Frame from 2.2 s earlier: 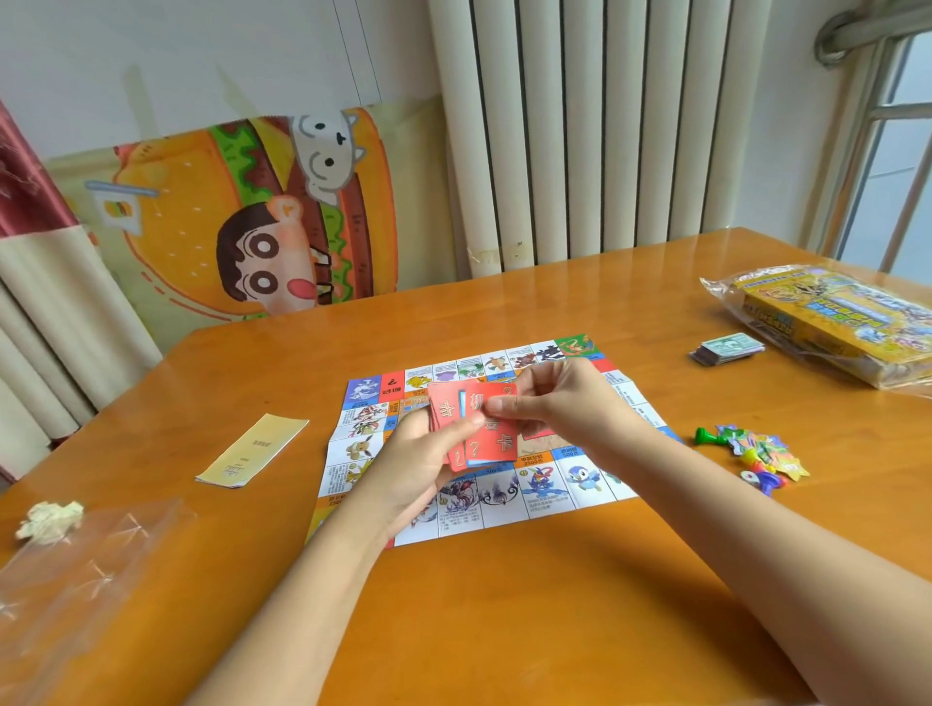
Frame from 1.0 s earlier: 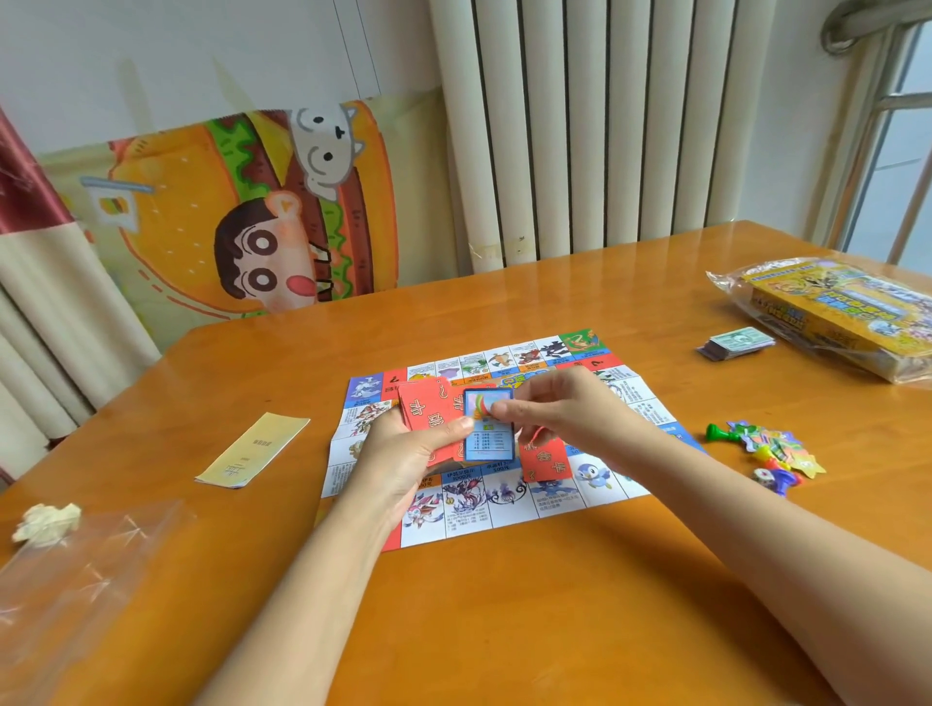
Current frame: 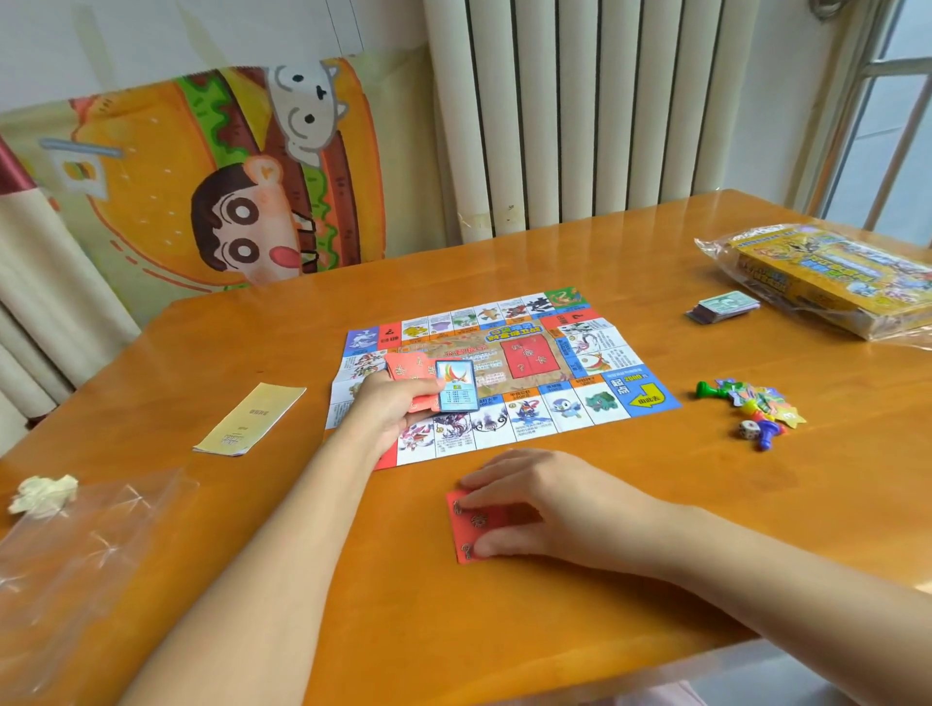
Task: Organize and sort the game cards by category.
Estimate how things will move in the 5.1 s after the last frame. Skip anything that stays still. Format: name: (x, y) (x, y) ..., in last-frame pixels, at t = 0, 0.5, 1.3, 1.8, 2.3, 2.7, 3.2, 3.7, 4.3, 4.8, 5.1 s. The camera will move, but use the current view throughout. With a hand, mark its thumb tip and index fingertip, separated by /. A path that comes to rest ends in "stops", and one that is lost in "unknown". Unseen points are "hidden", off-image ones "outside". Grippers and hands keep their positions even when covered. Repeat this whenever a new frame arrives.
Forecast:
deck of mixed game cards: (415, 377) (412, 403) (423, 416) (418, 412) (430, 392) (414, 387) (403, 391) (403, 404) (399, 402) (436, 405) (430, 416)
blue card with orange bird: (456, 384) (476, 415) (559, 490) stops
few red chance cards: hidden hidden (465, 428) (475, 435) (473, 381) (475, 389) (481, 365) (476, 485) (477, 526) stops
blue character card: hidden hidden hidden hidden hidden (425, 393) (417, 394) (412, 408) (409, 403) (486, 378) (541, 424)
left hand: (443, 390)/(433, 379) (447, 410)/(441, 381) (462, 416)/(466, 397) (460, 407)/(469, 401) (431, 371)/(451, 364) (452, 382)/(447, 354) (414, 379)/(425, 361) (412, 395)/(425, 375) (399, 395)/(422, 376) (455, 388)/(458, 373) (426, 381)/(450, 392)
right hand: (468, 547)/(450, 496) (485, 397)/(491, 402) (482, 407)/(488, 420) (492, 412)/(494, 398) (471, 395)/(493, 400) (473, 398)/(466, 390) (503, 370)/(491, 380) (474, 449)/(450, 438) (447, 499)/(436, 485) (482, 386)/(507, 384) (538, 416)/(541, 417)

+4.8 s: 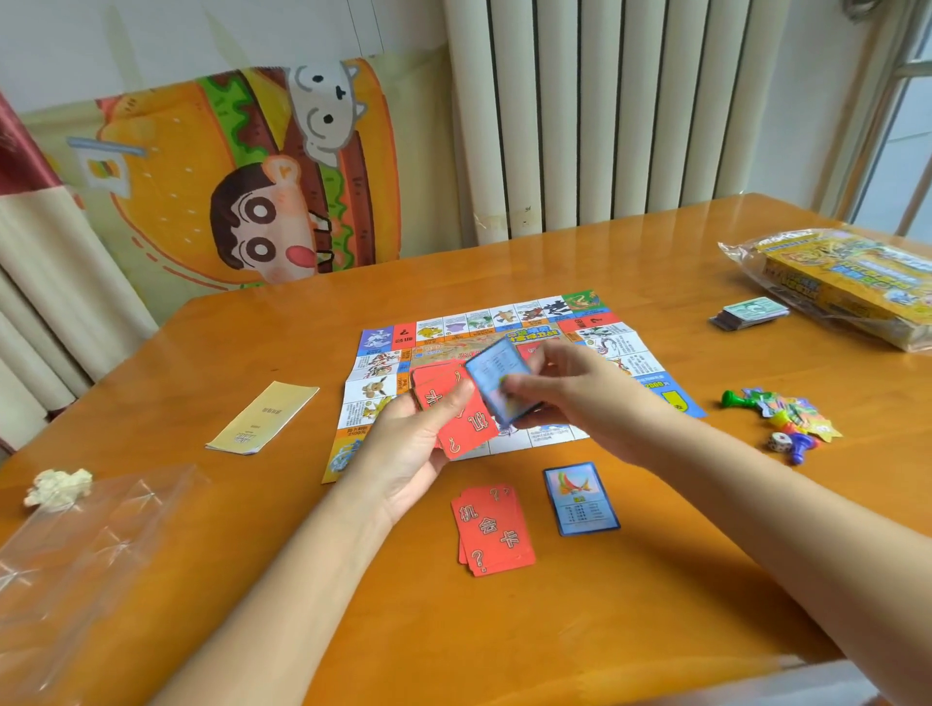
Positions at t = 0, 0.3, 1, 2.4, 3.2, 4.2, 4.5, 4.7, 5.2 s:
deck of mixed game cards: (451, 408) (444, 419) (453, 415) (446, 420) (449, 408) (450, 416) (464, 423) (459, 412) (411, 398)
blue character card: (504, 381) (561, 430) (582, 496) (582, 496) hidden hidden hidden hidden hidden
red chance card: hidden hidden (482, 430) (497, 530) stops
yellow character card: hidden hidden (443, 410) (491, 433) (590, 489) stops
few red chance cards: hidden hidden hidden hidden (475, 414) (520, 414) (519, 420) (522, 411) (518, 461)
left hand: (471, 391)/(474, 376) (441, 383)/(466, 394) (476, 410)/(481, 385) (488, 423)/(488, 397) (463, 395)/(471, 381) (500, 411)/(480, 382) (472, 401)/(485, 403) (478, 400)/(487, 381) (419, 364)/(437, 372)
right hand: (499, 390)/(525, 387) (557, 422)/(560, 422) (524, 440)/(552, 427) (499, 403)/(490, 401) (502, 397)/(531, 415) (507, 395)/(518, 381) (512, 405)/(512, 384) (513, 396)/(517, 370) (510, 435)/(483, 412)

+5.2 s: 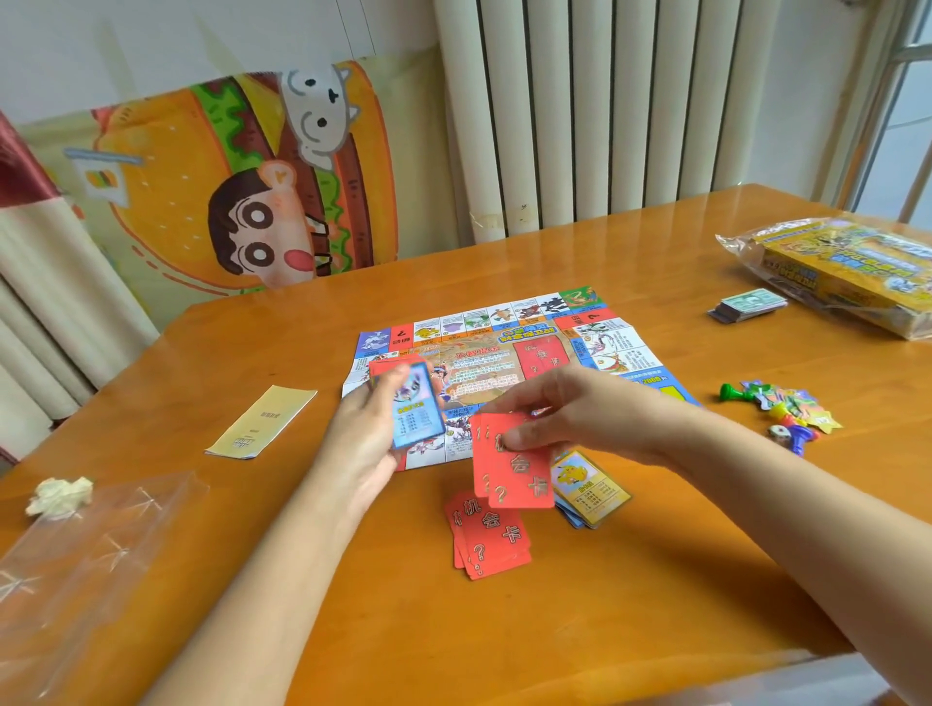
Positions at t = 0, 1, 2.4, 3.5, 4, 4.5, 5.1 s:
deck of mixed game cards: (406, 399) (448, 412) (450, 403) (425, 391) (426, 391) (412, 395) (416, 393)
few red chance cards: (513, 460) (488, 525) stops
blue character card: (415, 403) (488, 423) (583, 489) stops
bunch of yellow and blue cards: hidden hidden (464, 405) (495, 382) (496, 384) (495, 389) (500, 374)
left hand: (413, 364)/(431, 372) (473, 396)/(480, 372) (445, 400)/(461, 374) (467, 389)/(460, 361) (465, 388)/(460, 364) (461, 388)/(448, 366) (453, 373)/(451, 359)
right hand: (505, 434)/(477, 412) (479, 406)/(486, 378) (515, 437)/(538, 425) (499, 389)/(483, 393) (501, 393)/(483, 391) (498, 399)/(485, 396) (507, 383)/(491, 380)

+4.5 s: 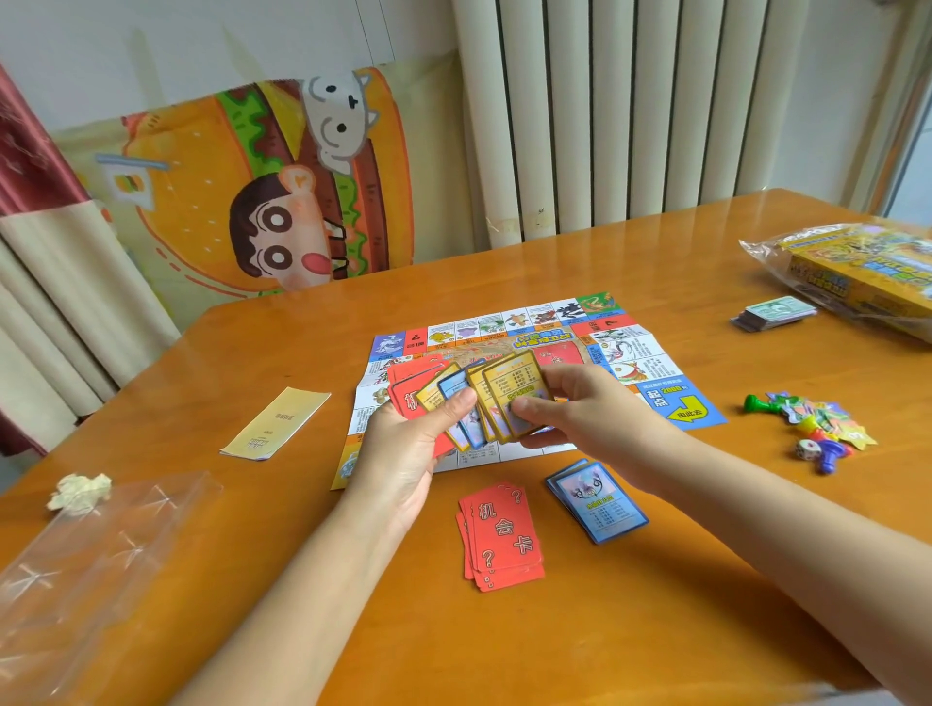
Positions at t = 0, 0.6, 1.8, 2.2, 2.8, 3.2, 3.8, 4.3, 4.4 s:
deck of mixed game cards: (425, 400) (429, 398) (459, 419) (458, 423) (456, 425) (466, 429) (472, 427) (468, 418) (467, 412)
bunch of yellow and blue cards: (510, 396) (517, 380) (565, 395) (606, 494) (600, 500) (598, 496) (606, 501) stops
red chance card: hidden hidden hidden hidden hidden hidden (481, 430) (515, 439) (519, 420)
left hand: (475, 394)/(462, 371) (467, 378)/(466, 364) (496, 394)/(496, 389) (489, 399)/(496, 398) (451, 405)/(492, 393) (458, 408)/(491, 403) (461, 407)/(488, 402) (508, 415)/(507, 394) (503, 417)/(506, 389)
right hand: (512, 405)/(500, 402) (522, 390)/(506, 386) (567, 392)/(536, 375) (586, 476)/(559, 451) (604, 535)/(551, 484) (583, 525)/(550, 468) (557, 492)/(541, 464) (514, 432)/(527, 405) (522, 413)/(538, 394)

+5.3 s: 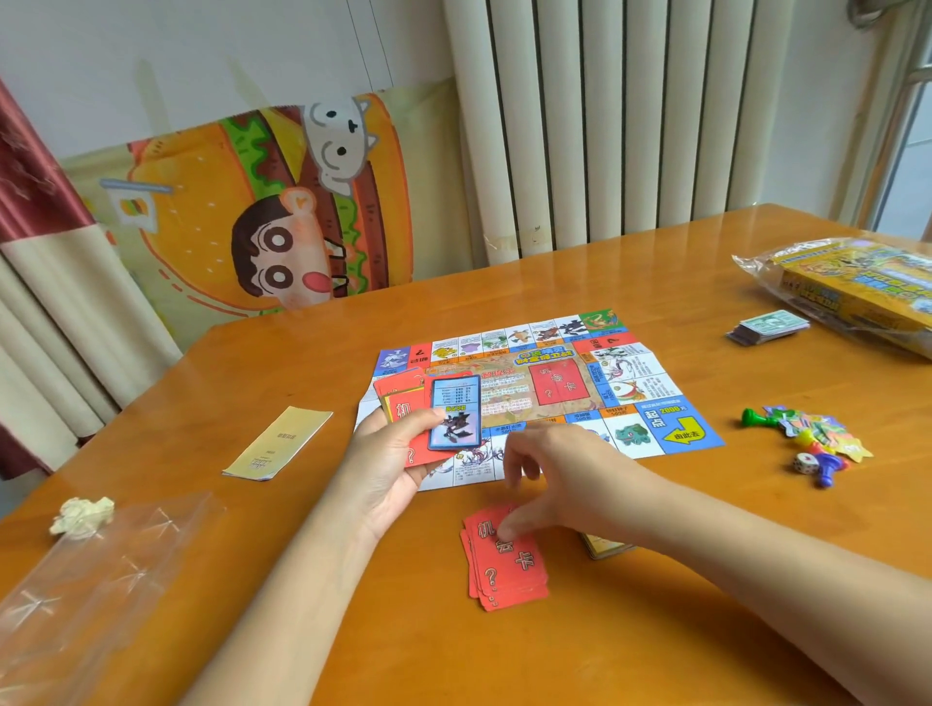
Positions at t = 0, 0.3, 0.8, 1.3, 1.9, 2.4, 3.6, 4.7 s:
deck of mixed game cards: (418, 415) (431, 419) (443, 424) (434, 422) (465, 429) (462, 435) (447, 414) (411, 429)
pair of blue character cards: (456, 412) (493, 428) (524, 402) (544, 395) (566, 434) (606, 519) stops
few red chance cards: hidden hidden hidden hidden (498, 428) (492, 429) (504, 448) (504, 559)
pair of yellow character cards: hidden hidden hidden hidden hidden hidden (453, 421) (418, 437)
left hand: (445, 415)/(442, 392) (483, 427)/(469, 392) (490, 429)/(480, 396) (483, 425)/(471, 395) (510, 440)/(496, 404) (504, 437)/(487, 406) (495, 423)/(485, 397) (412, 417)/(442, 396)
right hand: (494, 533)/(514, 492) (495, 423)/(525, 438) (531, 398)/(516, 399) (546, 379)/(546, 394) (556, 418)/(551, 410) (581, 504)/(582, 479) (517, 425)/(516, 434) (516, 600)/(447, 554)

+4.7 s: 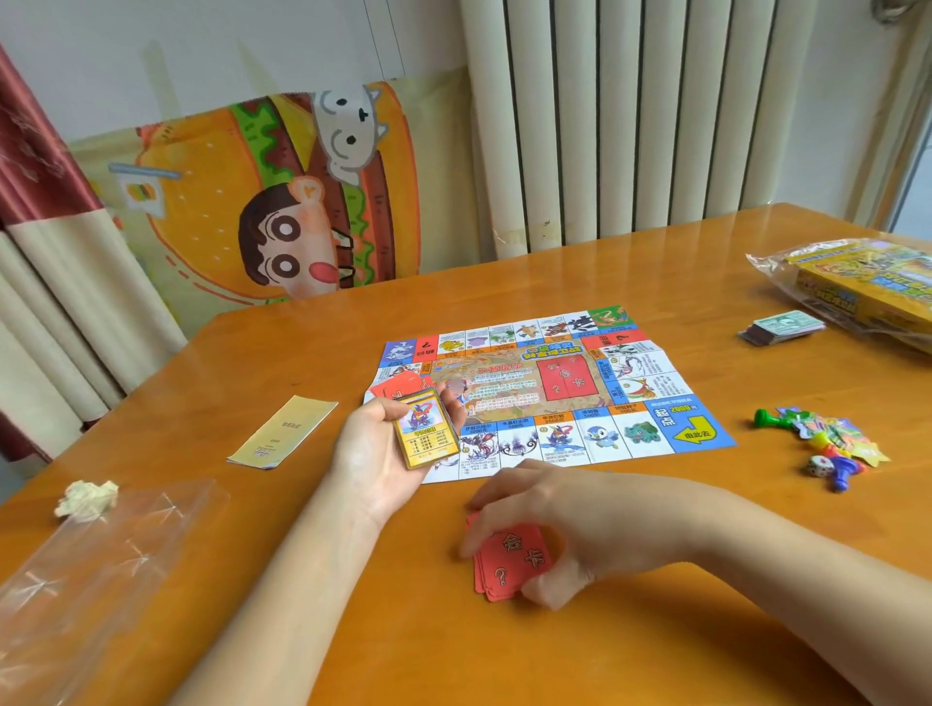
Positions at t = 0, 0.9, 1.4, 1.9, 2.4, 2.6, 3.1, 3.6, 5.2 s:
deck of mixed game cards: (418, 421) (468, 425) (458, 417) (465, 413) (452, 410) (459, 420) (475, 442) (476, 450) (466, 436)
pair of yellow character cards: (425, 429) (507, 455) (525, 436) (546, 415) (551, 398) (565, 380) (566, 395) (584, 426) (613, 516)
left hand: (420, 409)/(450, 389) (510, 422)/(517, 409) (503, 431)/(499, 399) (497, 426)/(497, 394) (487, 415)/(478, 388) (499, 426)/(492, 399) (496, 440)/(502, 420) (504, 452)/(503, 430) (490, 429)/(493, 420)
right hand: (522, 596)/(453, 548) (510, 449)/(530, 441) (518, 432)/(524, 423) (538, 412)/(539, 390) (549, 390)/(560, 389) (564, 369)/(578, 378) (566, 384)/(569, 362) (571, 410)/(528, 386) (550, 492)/(548, 459)

